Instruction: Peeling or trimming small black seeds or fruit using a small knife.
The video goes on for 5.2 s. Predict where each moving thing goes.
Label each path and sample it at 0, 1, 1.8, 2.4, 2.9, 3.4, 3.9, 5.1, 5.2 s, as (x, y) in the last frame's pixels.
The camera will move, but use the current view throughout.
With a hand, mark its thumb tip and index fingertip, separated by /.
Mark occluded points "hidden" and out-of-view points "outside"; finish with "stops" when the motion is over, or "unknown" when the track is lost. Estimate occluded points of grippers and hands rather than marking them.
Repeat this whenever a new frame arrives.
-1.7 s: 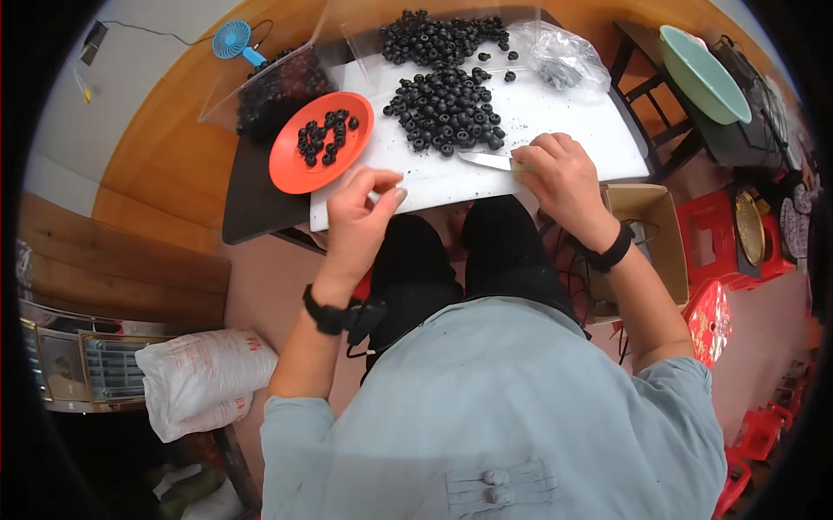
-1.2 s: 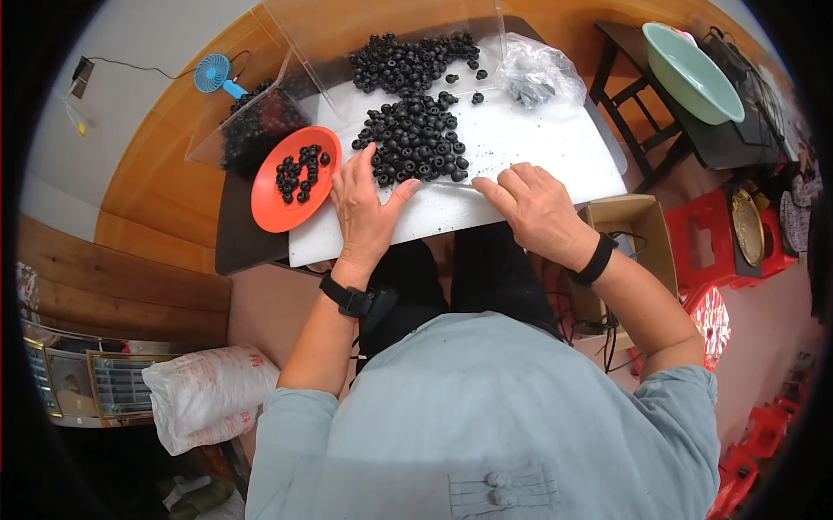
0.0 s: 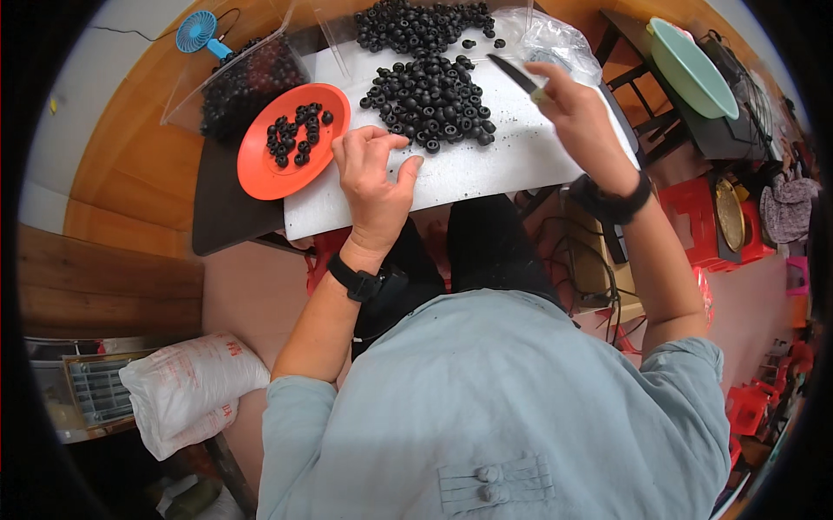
small knife: (534, 90) (498, 163) (488, 168) (473, 162) (472, 165) (488, 162) (502, 162) (502, 171) (499, 172)
left hand: (420, 162)/(403, 139) (418, 158)/(418, 149) (406, 153)/(416, 148) (411, 158)/(432, 138) (418, 160)/(439, 141) (412, 156)/(427, 138) (366, 139)/(361, 136) (399, 155)/(399, 144) (397, 150)/(398, 137)
right hand: (542, 101)/(529, 73) (502, 166)/(512, 162) (495, 166)/(497, 160) (464, 162)/(481, 169) (464, 165)/(483, 172) (486, 165)/(486, 171) (510, 167)/(497, 172) (504, 171)/(496, 174) (502, 174)/(496, 176)

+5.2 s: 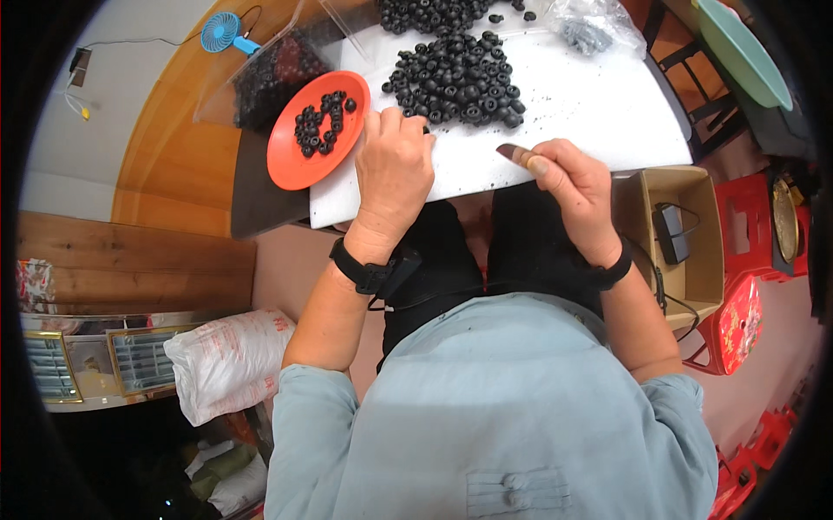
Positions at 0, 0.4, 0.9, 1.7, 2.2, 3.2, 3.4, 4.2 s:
small knife: (530, 160) (517, 163) (504, 141) (495, 147) (501, 150) (521, 149) stops
small black seed: (426, 130) (428, 143) (451, 140) (448, 148) (451, 149) hidden hidden hidden
left hand: (423, 137)/(424, 123) (427, 147)/(425, 139) (443, 143)/(459, 121) (445, 151)/(463, 124) (449, 151)/(468, 133) (307, 120)/(309, 102) (399, 128)/(396, 115) (427, 147)/(431, 138)
right hand: (532, 162)/(528, 164) (517, 165)/(521, 166) (502, 139)/(508, 148) (494, 145)/(511, 159) (499, 149)/(513, 159) (527, 147)/(520, 157) (529, 151)/(521, 161) (523, 154)/(517, 158)

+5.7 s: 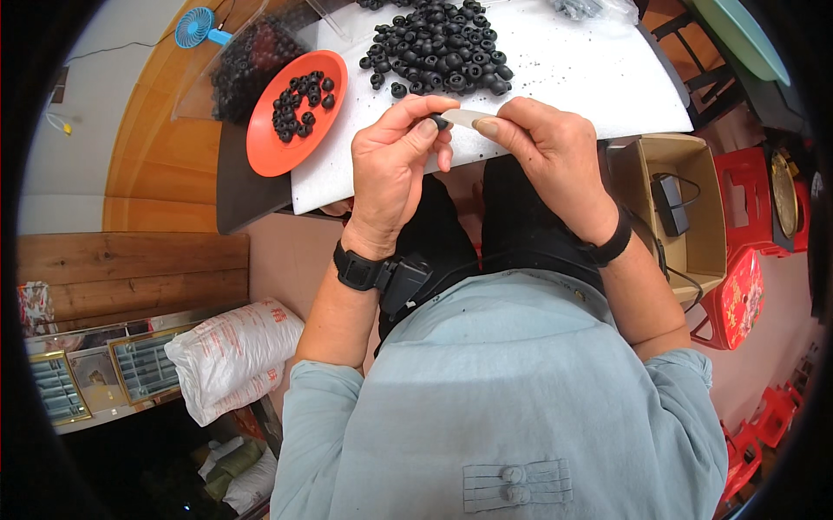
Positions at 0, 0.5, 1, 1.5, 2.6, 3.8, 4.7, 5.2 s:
small knife: (487, 123) (512, 122) (511, 125) (493, 119) (489, 124) (505, 124) stops
small black seed: (439, 122) (281, 89) hidden hidden hidden hidden hidden hidden
small black seed: (416, 88) (416, 88) (401, 86) (430, 117) (441, 122) hidden hidden hidden
small black seed: hidden hidden hidden hidden (415, 88) (415, 88) (396, 109) (387, 120)
left hand: (431, 120)/(453, 103) (283, 92)/(279, 74) (392, 96)/(400, 82) (425, 124)/(436, 104) (437, 125)/(458, 104) (286, 96)/(287, 82) (416, 118)/(417, 100) (392, 123)/(376, 110)
right hand: (481, 125)/(504, 133) (513, 123)/(513, 132) (512, 127)/(513, 133) (492, 119)/(505, 129) (486, 126)/(504, 132) (505, 126)/(507, 131) stops

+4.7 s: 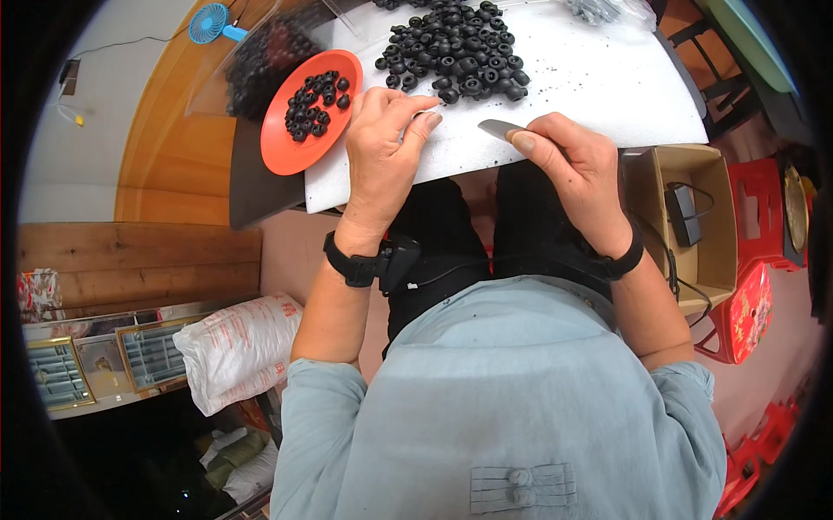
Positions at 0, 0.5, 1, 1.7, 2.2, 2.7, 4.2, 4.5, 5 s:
small knife: (517, 134) (516, 135) (515, 138) (509, 116) (504, 119) (504, 123) (521, 114) stops
small black seed: (411, 112) (401, 123) (416, 122) (442, 118) (459, 120) (458, 123) hidden hidden hidden
left hand: (430, 120)/(432, 103) (406, 125)/(391, 112) (415, 131)/(415, 111) (439, 122)/(446, 100) (457, 124)/(475, 97) (455, 126)/(476, 102) (444, 111)/(439, 101) (452, 120)/(447, 111) (450, 107)/(455, 89)
right hand: (518, 137)/(524, 142) (516, 138)/(525, 144) (516, 138)/(523, 143) (508, 119)/(520, 126) (500, 120)/(523, 133) (498, 126)/(527, 139) (523, 116)/(524, 131) stops

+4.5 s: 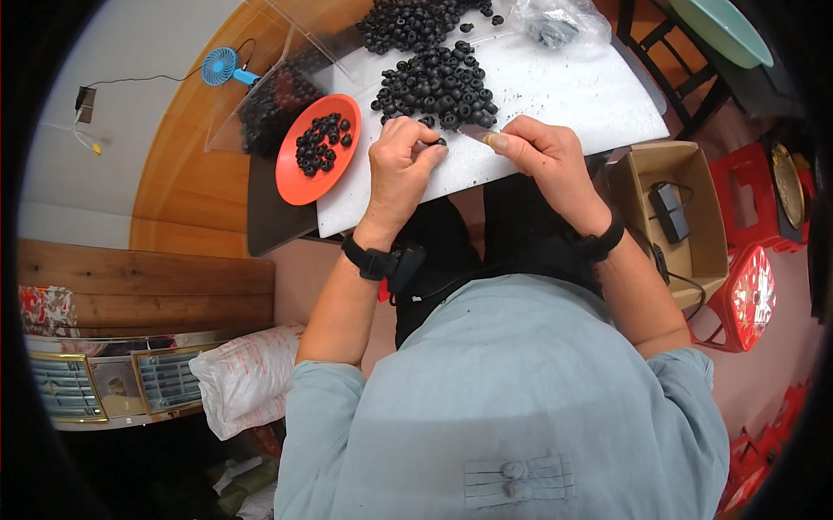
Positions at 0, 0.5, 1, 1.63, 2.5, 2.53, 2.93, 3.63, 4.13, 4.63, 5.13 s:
small knife: (493, 138) (493, 135) (496, 137) (492, 141) (486, 147) (486, 149) (498, 157) (475, 138) stops
small black seed: hidden hidden (458, 146) (452, 147) (444, 140) (445, 141) (424, 150) (427, 143) (433, 145) stops
left hand: (440, 150)/(434, 142) (437, 138)/(440, 122) (442, 147)/(442, 137) (458, 152)/(456, 142) (437, 146)/(441, 129) (438, 145)/(441, 130) (421, 157)/(424, 142) (419, 146)/(434, 123) (425, 148)/(440, 123) stops
right hand: (493, 139)/(500, 152) (495, 138)/(499, 148) (495, 141)/(498, 151) (494, 143)/(496, 151) (486, 150)/(503, 158) (484, 150)/(504, 157) (510, 163)/(492, 146) (467, 140)/(489, 144) (466, 144)/(491, 152) stops

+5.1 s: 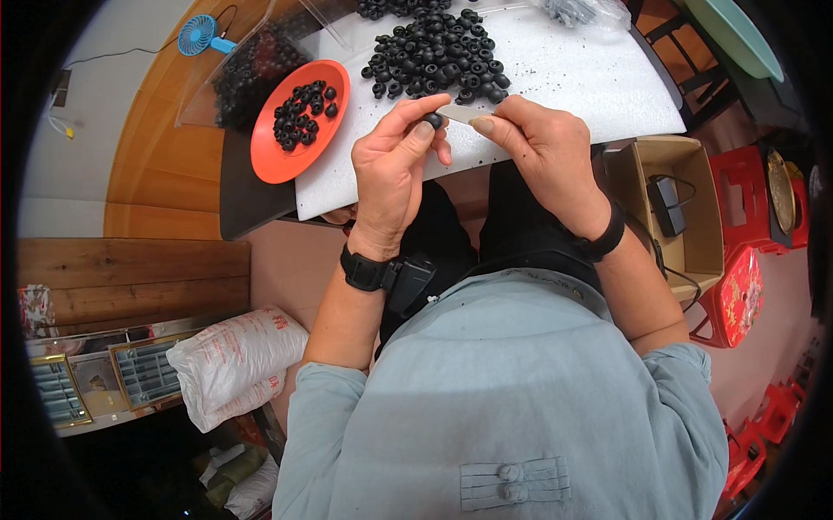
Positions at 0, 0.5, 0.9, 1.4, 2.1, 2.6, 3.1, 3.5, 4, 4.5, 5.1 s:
small knife: (483, 120) (482, 121) (483, 121) (481, 127) (508, 121) (501, 114) (489, 120) stops
small black seed: hidden hidden hidden hidden (415, 98) (433, 116) (442, 117) stops
left hand: (427, 124)/(444, 98) (428, 124)/(444, 100) (430, 125)/(443, 99) (431, 126)/(443, 103) (412, 105)/(414, 94) (425, 121)/(427, 106) (435, 120)/(445, 103) (430, 120)/(445, 99) (437, 124)/(452, 99) stops
right hand: (476, 122)/(499, 131) (475, 123)/(502, 135) (477, 123)/(498, 133) (475, 128)/(499, 138) (510, 126)/(504, 134) (503, 120)/(502, 127) (485, 123)/(501, 133) (485, 122)/(501, 133) (484, 125)/(502, 134) (482, 127)/(504, 138) (489, 125)/(502, 134)

